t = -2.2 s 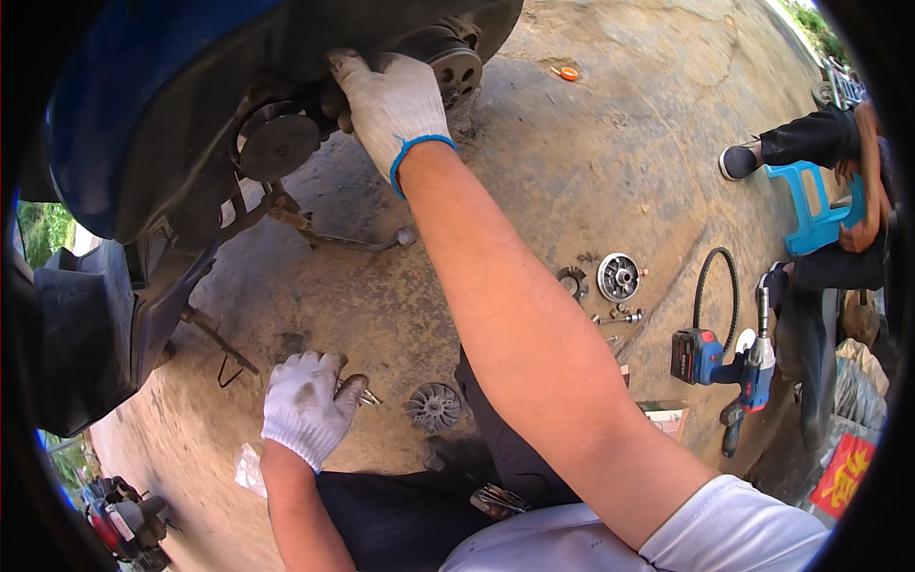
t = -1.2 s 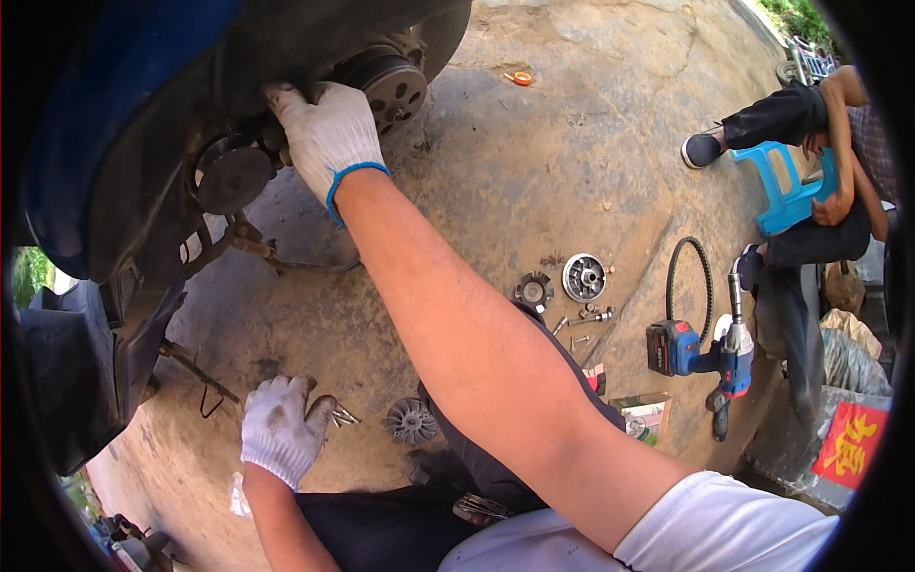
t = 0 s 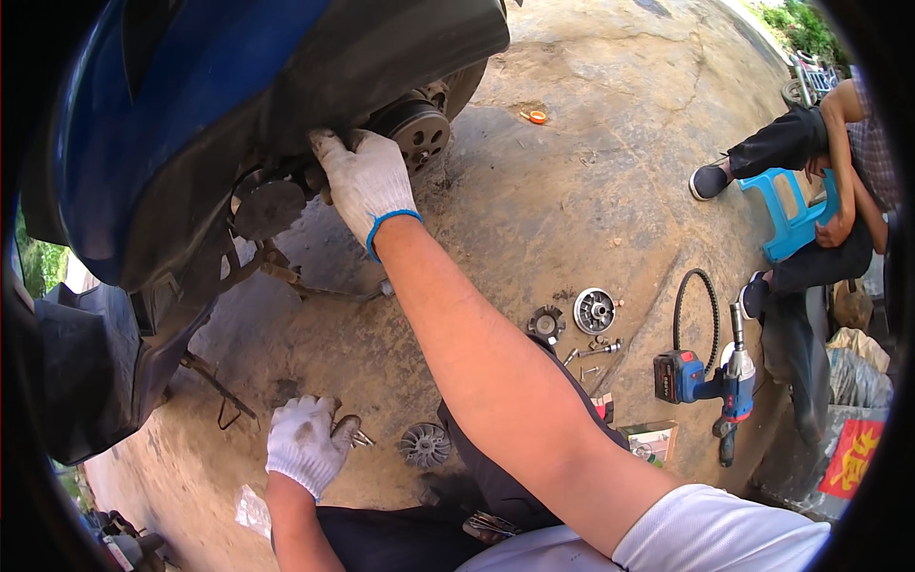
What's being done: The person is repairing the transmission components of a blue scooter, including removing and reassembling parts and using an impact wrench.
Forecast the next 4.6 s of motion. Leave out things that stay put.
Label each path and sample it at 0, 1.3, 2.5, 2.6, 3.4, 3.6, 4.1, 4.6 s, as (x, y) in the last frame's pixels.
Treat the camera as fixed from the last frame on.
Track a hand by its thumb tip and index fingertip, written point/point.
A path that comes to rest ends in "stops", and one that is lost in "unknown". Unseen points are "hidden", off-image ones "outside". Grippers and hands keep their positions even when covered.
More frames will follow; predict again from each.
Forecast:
left hand: (349, 423)/(332, 409) (349, 425)/(333, 409) (374, 426)/(348, 418) (375, 425)/(349, 417) (350, 443)/(329, 430) stops
right hand: (316, 131)/(321, 155) (316, 146)/(316, 162) (336, 151)/(336, 172) (338, 152)/(335, 175) (321, 147)/(336, 164) (300, 150)/(316, 147) (312, 140)/(316, 137) (320, 128)/(315, 129)

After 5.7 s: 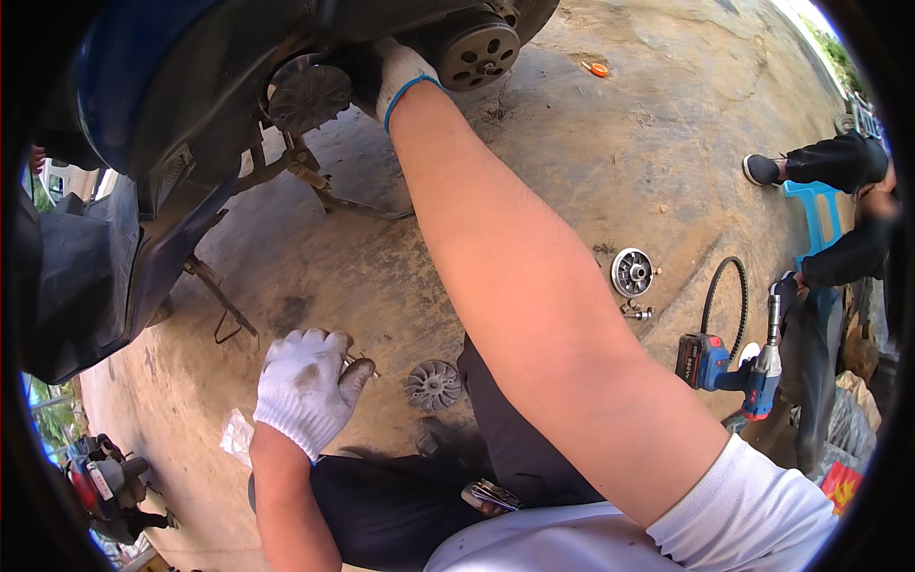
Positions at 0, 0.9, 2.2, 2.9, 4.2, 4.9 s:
grey metal transmission cover: hidden hidden hidden hidden (262, 509) (357, 479)
left hand: (364, 366)/(347, 345) (368, 366)/(351, 344) (366, 364)/(346, 348) (291, 341)/(274, 324) (202, 394)/(207, 382) (347, 507)/(350, 495)
right hand: (374, 30)/(361, 24) (361, 36)/(351, 30) (370, 63)/(358, 93) (360, 105)/(373, 118) (636, 59)/(609, 110) (392, 401)/(368, 370)

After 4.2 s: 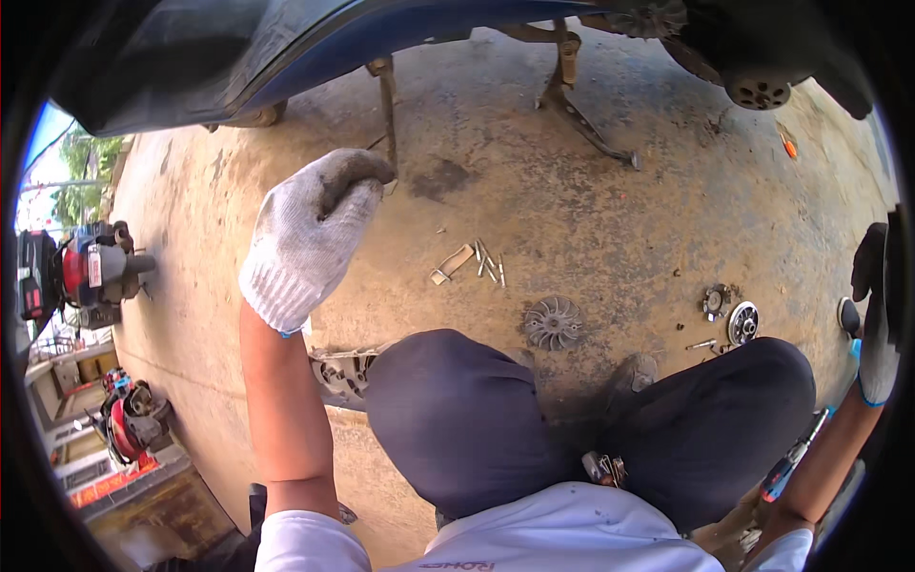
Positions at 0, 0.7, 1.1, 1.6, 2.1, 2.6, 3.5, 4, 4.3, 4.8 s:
grey metal transmission cover: (357, 380) (396, 367) (409, 361) (509, 200) (645, 235) (713, 202) (764, 87) (764, 75) (764, 71) (746, 55)
left hand: (366, 188)/(379, 178) (371, 391)/(381, 380) (405, 387)/(402, 377) (517, 256)/(514, 238) (437, 214)/(470, 166) (513, 126)/(531, 117) (575, 2)/(582, 17) (582, 18)/(575, 19) (605, 15)/(574, 11) (585, 2)/outside

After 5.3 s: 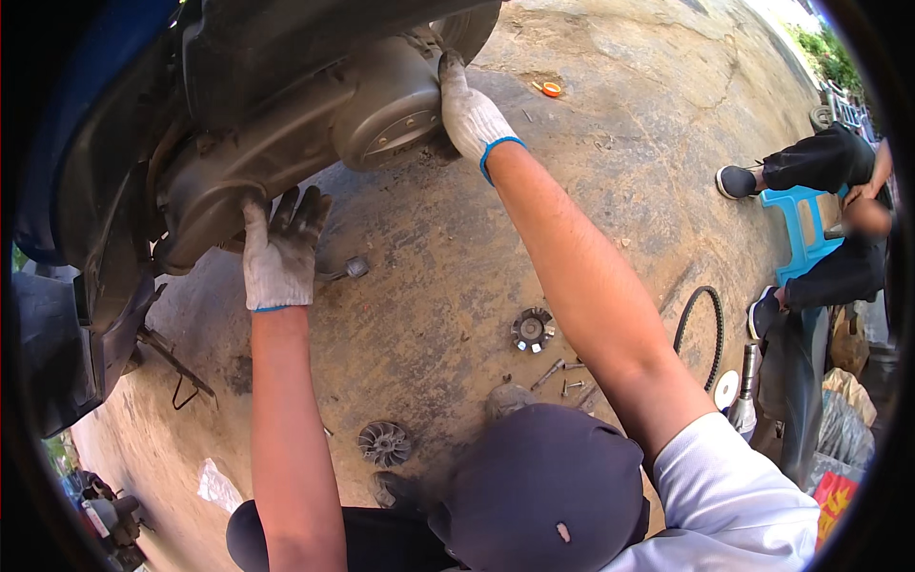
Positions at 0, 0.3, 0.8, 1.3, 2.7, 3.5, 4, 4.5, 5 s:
grey metal transmission cover: (297, 143) (310, 141) (269, 153) (301, 148) (306, 142) (356, 108) (349, 107) (320, 118) (333, 113)
left hand: (242, 195)/(271, 184) (255, 168)/(277, 157) (251, 161)/(274, 148) (255, 146)/(276, 141) (158, 226)/(174, 205) (146, 242)/(165, 222) (180, 203)/(205, 191) (181, 202)/(214, 192) (181, 210)/(220, 197)
right hand: (453, 57)/(450, 98) (442, 59)/(470, 47) (277, 36)/(278, 45) (385, 75)/(383, 62) (436, 101)/(430, 102) (398, 125)/(442, 108) (400, 116)/(440, 118) (511, 67)/(576, 76) (405, 78)/(459, 41)

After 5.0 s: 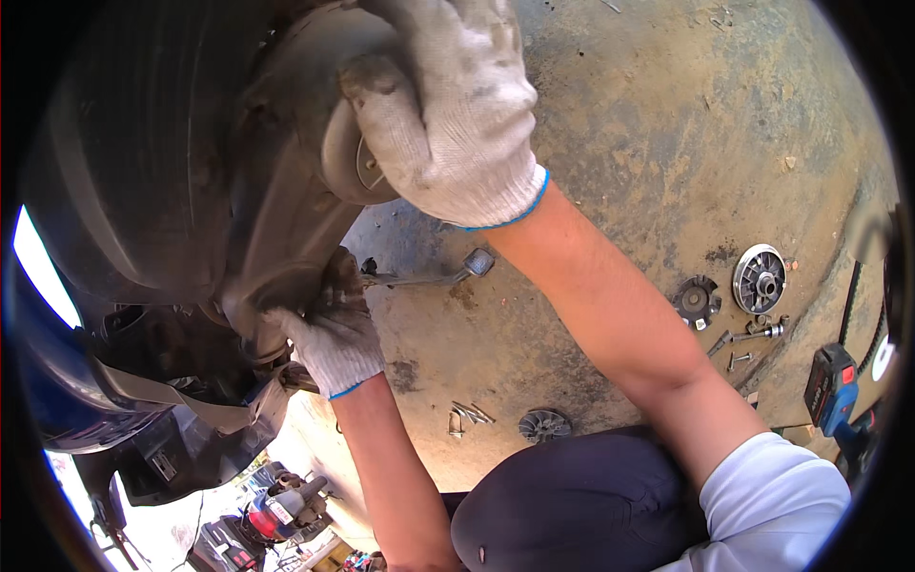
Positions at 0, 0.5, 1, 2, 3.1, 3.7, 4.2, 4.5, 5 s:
grey metal transmission cover: (307, 186) (325, 195) (361, 178) (343, 193) (344, 152) stops
long silver bolt: (482, 413) (482, 413) (482, 413) (482, 413) (487, 395) (509, 405) (574, 280) (625, 146) (517, 64)
long silver bolt: (465, 409) (465, 409) (465, 409) (465, 409) (465, 409) (465, 409) (457, 412) (452, 414) (438, 220)
left hand: (255, 316)/(292, 268) (281, 312)/(306, 296) (318, 310)/(328, 309) (308, 299)/(268, 300) (512, 400)/(502, 400) (515, 413)/(526, 398) (487, 390)/(483, 392) (432, 403)/(429, 405) (394, 272)/(380, 234)
right hand: (359, 82)/outside (357, 98)/(353, 30) (332, 356)/(311, 357) (315, 138)/(288, 90) (553, 352)/(542, 336) (515, 418)/(511, 385) (552, 352)/(553, 325) (601, 174)/(591, 149) (537, 96)/(523, 108)

